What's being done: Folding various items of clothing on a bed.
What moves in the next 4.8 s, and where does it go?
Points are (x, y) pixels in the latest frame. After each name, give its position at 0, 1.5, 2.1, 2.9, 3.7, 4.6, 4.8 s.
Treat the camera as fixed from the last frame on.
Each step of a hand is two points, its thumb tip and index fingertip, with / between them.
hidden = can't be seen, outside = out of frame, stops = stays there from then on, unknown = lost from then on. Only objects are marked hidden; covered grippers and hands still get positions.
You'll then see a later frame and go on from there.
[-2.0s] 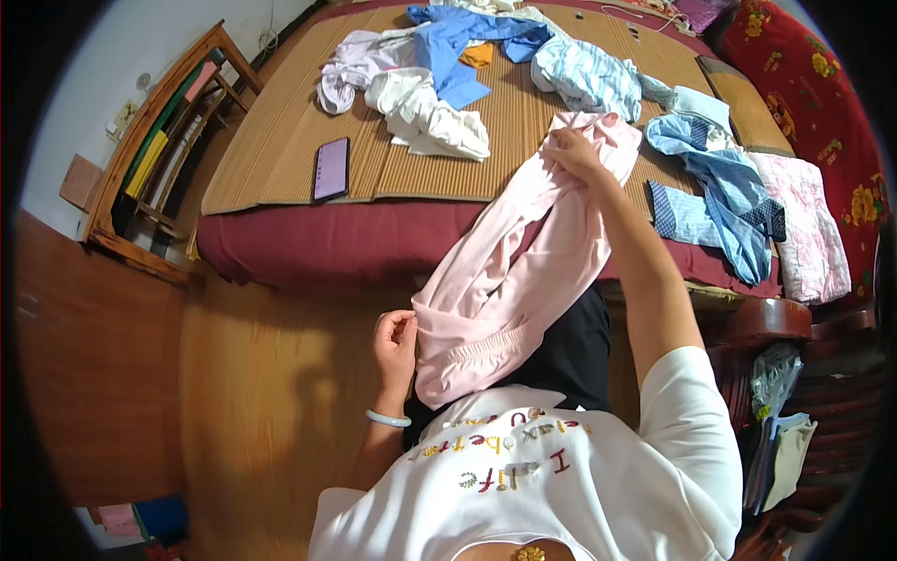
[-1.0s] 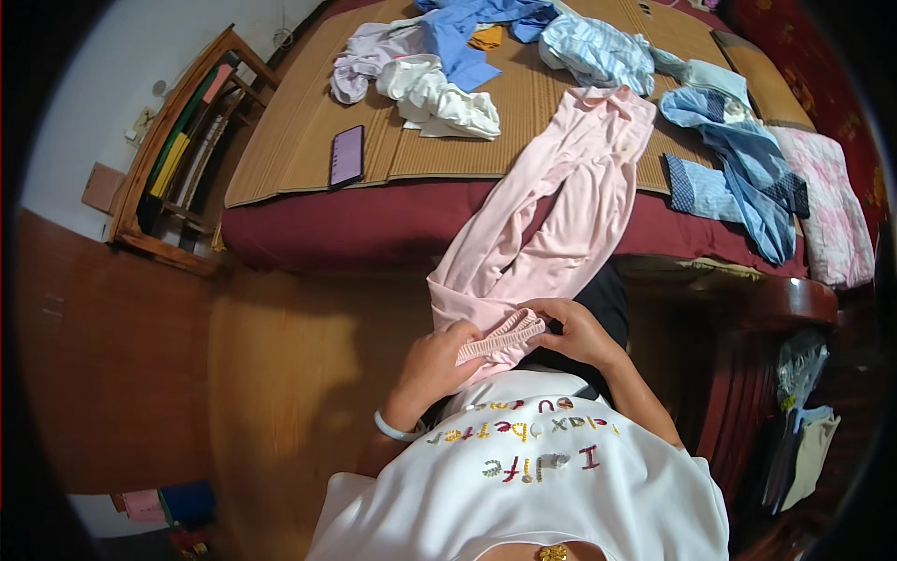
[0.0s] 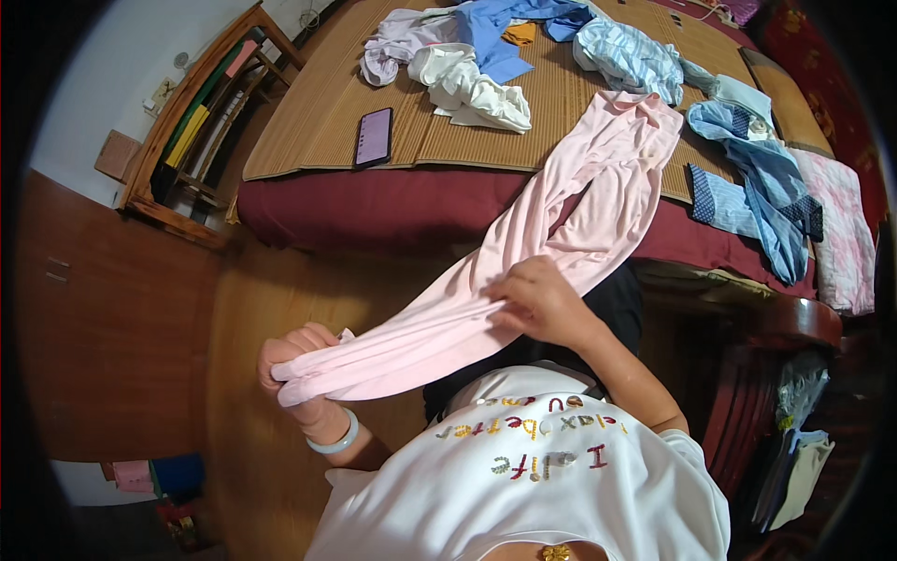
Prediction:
pink pants: (512, 269) (500, 263) (499, 266) (567, 314) (523, 307) (519, 298) (516, 298)
left hand: (318, 384)/(308, 366) (274, 374)/(260, 361) (277, 372)/(260, 362) (377, 280)/(366, 281) (224, 320)/(224, 316) (204, 349)/(211, 333) (204, 357)/(209, 342)
right hand: (498, 320)/(495, 295) (543, 271)/(560, 264) (530, 237)/(529, 225) (709, 246)/(701, 278) (580, 316)/(588, 300) (678, 183)/(686, 185) (674, 182)/(687, 171)

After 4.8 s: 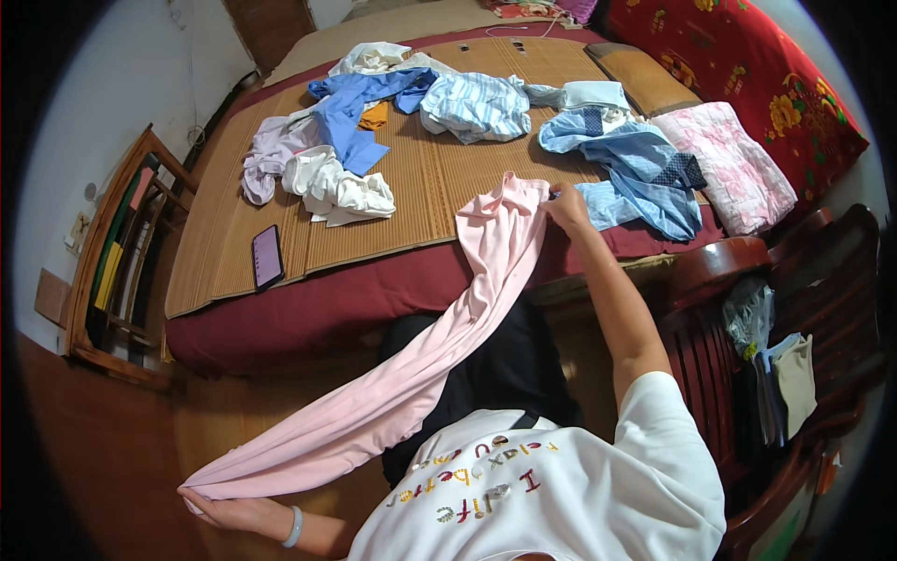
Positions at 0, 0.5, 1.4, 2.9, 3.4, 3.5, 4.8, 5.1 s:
pink pants: (421, 367) (425, 364) (403, 339) (398, 381) stops
left hand: (180, 489)/(180, 477) (184, 486)/(187, 468) (184, 484)/(186, 471) (199, 471)/(204, 465) (206, 471)/(210, 466) (206, 472)/(211, 466) (211, 465)/(218, 461) (214, 454)/(220, 450)
right hand: (543, 204)/(553, 188) (605, 169)/(606, 160) (626, 139)/(624, 134) (553, 190)/(564, 183) (560, 174)/(565, 169) (559, 173)/(564, 167) (572, 212)/(568, 207) (572, 212)/(569, 210)

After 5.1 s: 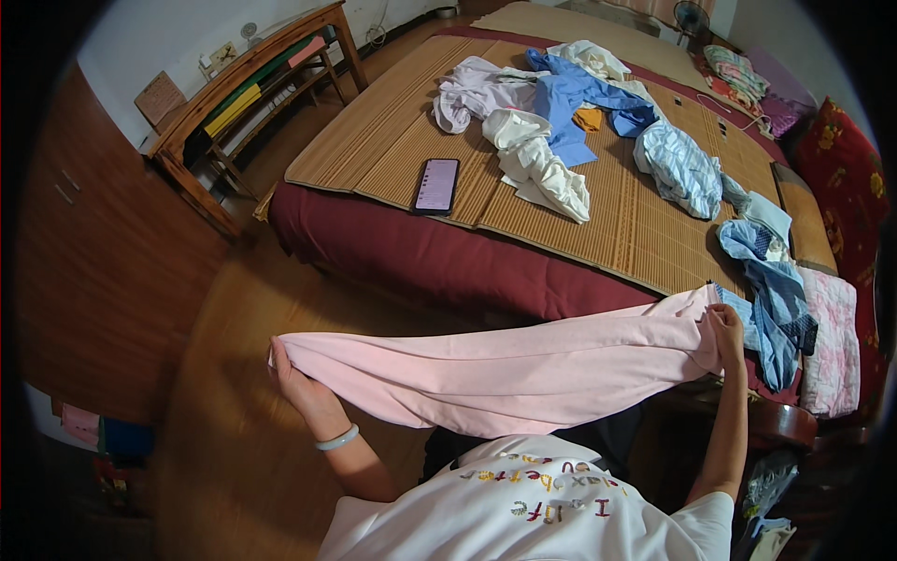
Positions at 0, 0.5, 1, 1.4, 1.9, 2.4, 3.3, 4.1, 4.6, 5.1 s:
pink pants: (510, 376) (514, 376) (521, 376) (522, 380) (535, 380) stops
left hand: (273, 339)/(280, 337) (273, 338)/(281, 336) (275, 337)/(284, 336) (302, 316)/(305, 315) (407, 226)/(403, 227) (414, 211)/(414, 220) (415, 220)/(416, 228) (417, 238)/(414, 239) stops
right hand: (712, 312)/(710, 309) (719, 322)/(718, 315) (729, 320)/(724, 322) (707, 313)/(704, 318) (694, 304)/(693, 308) stops

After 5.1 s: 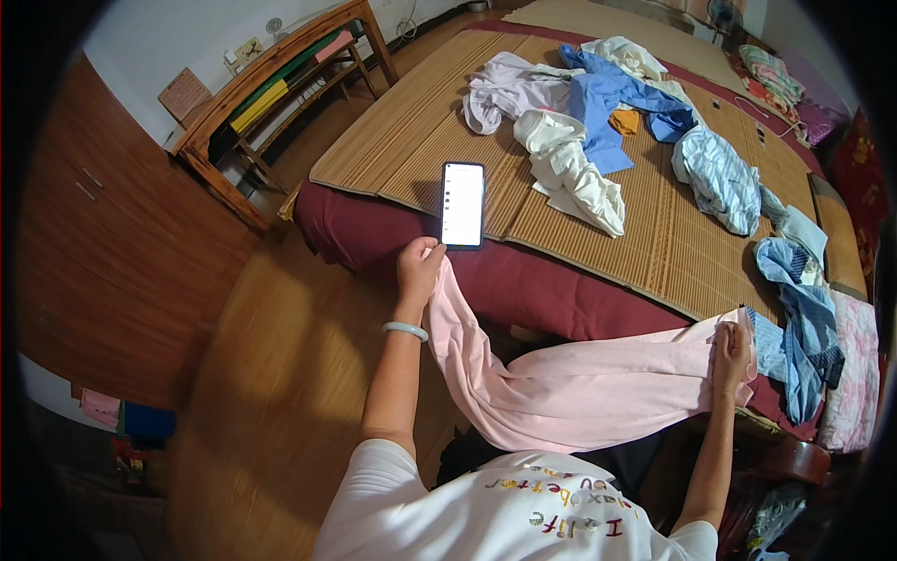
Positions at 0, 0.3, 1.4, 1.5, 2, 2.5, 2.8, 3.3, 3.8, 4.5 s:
pink pants: (561, 397) (561, 397) (560, 396) (560, 395) (564, 396) (582, 390) (603, 395) (610, 397) (588, 386) (641, 367)
left hand: (443, 246)/(440, 246) (443, 247)/(439, 247) (441, 244)/(438, 245) (440, 244)/(437, 244) (438, 235)/(437, 234) (411, 228)/(412, 228) (342, 271)/(344, 266) (283, 350)/(275, 326) (267, 337)/(270, 327) (262, 223)/(267, 216)
right hand: (724, 330)/(724, 327) (724, 329)/(724, 326) (723, 329)/(724, 325) (723, 328)/(724, 325) (722, 330)/(721, 332) (719, 341)/(718, 336) (784, 378)/(783, 368) (752, 330)/(753, 324) (740, 305)/(743, 300) (836, 324)/(834, 317)

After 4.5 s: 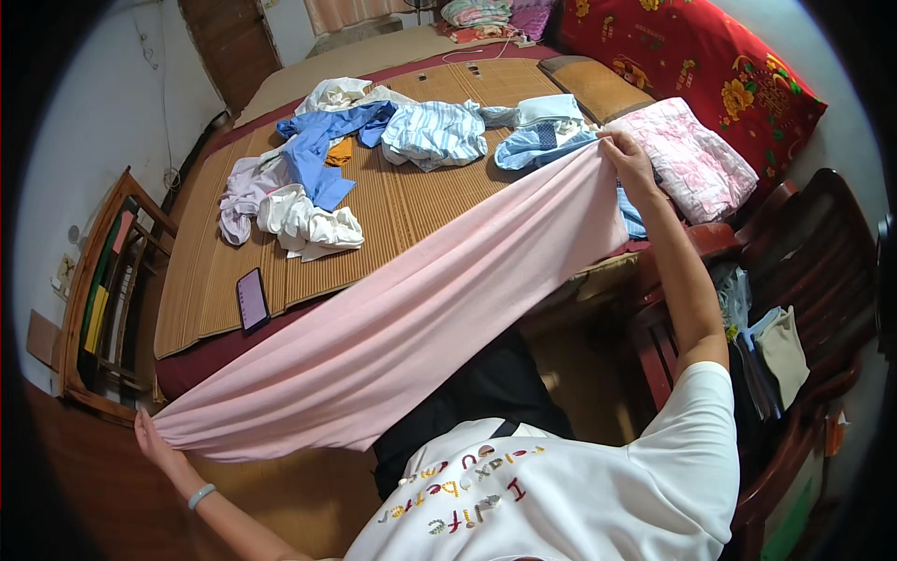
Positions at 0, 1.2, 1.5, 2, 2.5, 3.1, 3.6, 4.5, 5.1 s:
pink pants: (413, 320) (442, 329) (447, 336) (471, 328) (469, 322) (460, 323) (431, 327) (419, 284) (420, 282)
left hand: (139, 410)/(140, 404) (216, 424)/(218, 406) (225, 391)/(223, 390) (309, 297)/(301, 293) (300, 286)/(294, 290) (276, 284)/(270, 289) (232, 308)/(232, 311) (236, 235)/(233, 240) (293, 239)/(270, 221)
right hand: (601, 139)/(596, 136) (670, 155)/(667, 154) (654, 159)/(651, 157) (599, 171)/(599, 170) (583, 178)/(587, 178) (582, 180)/(584, 178) (617, 162)/(619, 162) (601, 152)/(603, 148) (593, 163)/(600, 158)

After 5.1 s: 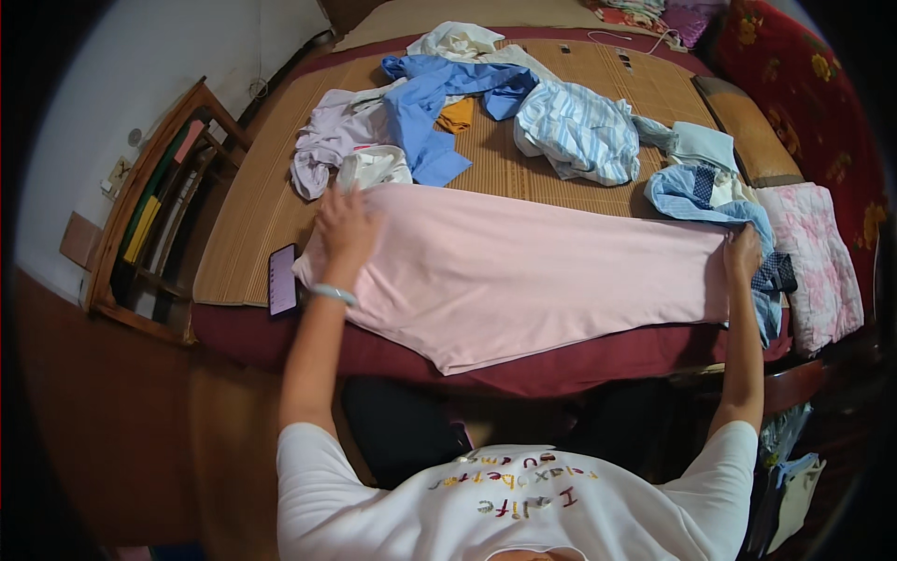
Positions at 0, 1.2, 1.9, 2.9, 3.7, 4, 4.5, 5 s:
pink pants: (505, 273) (513, 251) (513, 251) (513, 251) (513, 251) (505, 242) (512, 249) (502, 254)
left hand: (379, 213)/(354, 185) (415, 277)/(386, 245) (407, 276)/(378, 245) (420, 277)/(385, 248) (350, 230)/(334, 220) (329, 237)/(319, 232) (333, 252)/(329, 241) (326, 237)/(326, 235)
right hand: (732, 232)/(740, 229) (680, 248)/(696, 234) (692, 250)/(714, 238) (489, 293)/(487, 256) (530, 255)/(540, 222) (528, 255)/(537, 224) unknown

